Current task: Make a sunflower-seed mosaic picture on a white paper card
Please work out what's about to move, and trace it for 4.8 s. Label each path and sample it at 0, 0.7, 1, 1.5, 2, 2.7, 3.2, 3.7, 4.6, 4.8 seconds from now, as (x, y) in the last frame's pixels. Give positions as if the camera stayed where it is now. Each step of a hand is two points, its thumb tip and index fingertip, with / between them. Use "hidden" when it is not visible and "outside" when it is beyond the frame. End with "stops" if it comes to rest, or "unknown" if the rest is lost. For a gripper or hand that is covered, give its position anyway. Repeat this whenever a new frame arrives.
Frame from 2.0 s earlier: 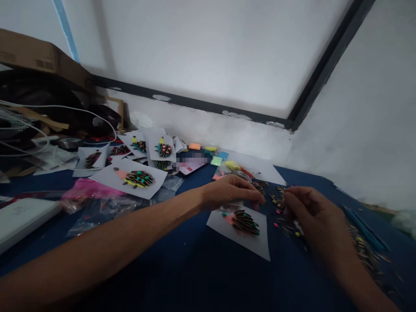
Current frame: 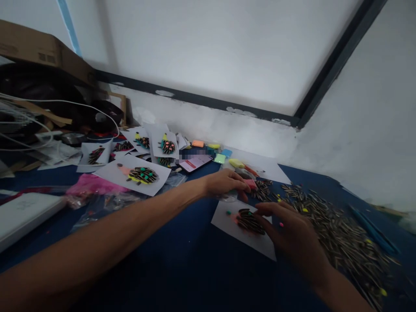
small clear bag of green clay: (228, 198) (230, 204) (231, 204) (232, 205) (232, 205) (232, 205) (232, 205) (224, 196) (215, 204) (215, 203)
left hand: (251, 188)/(252, 197) (252, 193)/(252, 201) (252, 194)/(253, 202) (251, 195)/(253, 202) (251, 195)/(253, 202) (251, 196)/(252, 203) (251, 195)/(253, 203) (242, 188)/(241, 194) (227, 199)/(230, 200) (228, 198)/(230, 199)
right hand: (260, 213)/(254, 209) (254, 216)/(248, 214) (255, 215)/(248, 212) (253, 216)/(247, 211) (253, 216)/(247, 210) (252, 216)/(246, 211) (257, 214)/(248, 210) (275, 208)/(276, 217) (272, 212)/(273, 221) (269, 214)/(272, 225)

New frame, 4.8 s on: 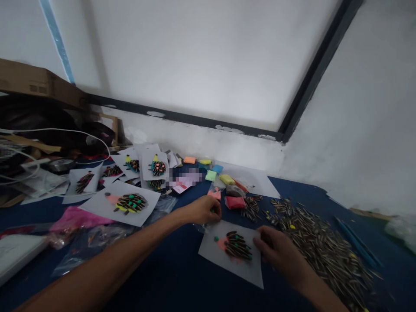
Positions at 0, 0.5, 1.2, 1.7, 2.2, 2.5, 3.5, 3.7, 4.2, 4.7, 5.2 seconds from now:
white card with seed hedgehog mosaic: (233, 250) (244, 242) (244, 213) (162, 170) (127, 180) stops
small clear bag of green clay: (203, 226) (207, 215) (215, 228) (214, 221) (214, 214) (227, 220) (236, 230) (237, 226) (238, 200) (228, 192) (228, 192)
left hand: (216, 220)/(219, 221) (220, 201)/(219, 205) (222, 209)/(224, 212) unknown
right hand: (255, 236)/(258, 247) (257, 233)/(254, 238) (258, 215)/(255, 218) (176, 171)/(174, 174) (211, 187)/(208, 185) (240, 216)/(236, 225) (241, 223)/(244, 234) (244, 222)/(248, 233) (247, 202)/(247, 203) (251, 198)/(246, 200) (264, 193)/(268, 189)

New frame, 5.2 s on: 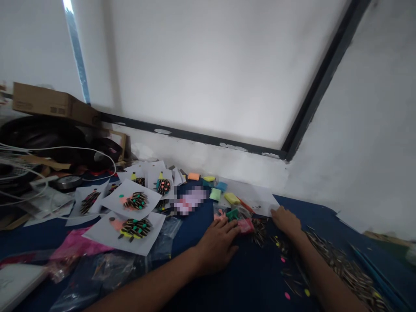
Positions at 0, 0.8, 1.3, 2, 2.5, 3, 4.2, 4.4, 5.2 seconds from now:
right hand: (270, 214)/(274, 210) (280, 215)/(283, 213) (281, 209)/(283, 208) (280, 212)/(284, 212) (278, 212)/(281, 209) (276, 209)/(278, 209) (282, 209)/(284, 208) unknown

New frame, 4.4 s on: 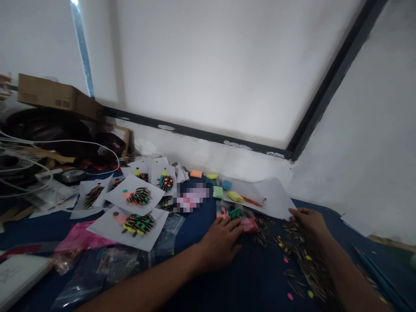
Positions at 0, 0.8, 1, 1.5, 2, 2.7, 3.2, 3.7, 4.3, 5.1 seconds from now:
blank white paper sheet: (265, 198) (266, 195) (266, 198) (265, 199) (264, 198) (267, 197) (270, 194) (262, 198) (258, 196) (275, 188)

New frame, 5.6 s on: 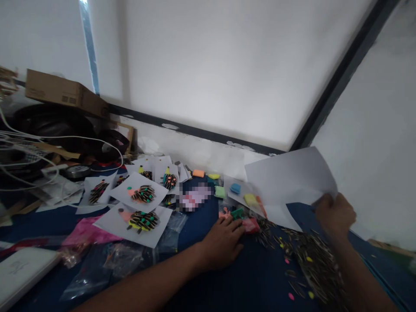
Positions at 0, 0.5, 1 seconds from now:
blank white paper sheet: (291, 177) (288, 184) (285, 193)
left hand: (244, 248)/(248, 229) (244, 246)/(249, 224) (266, 229)/(261, 221)

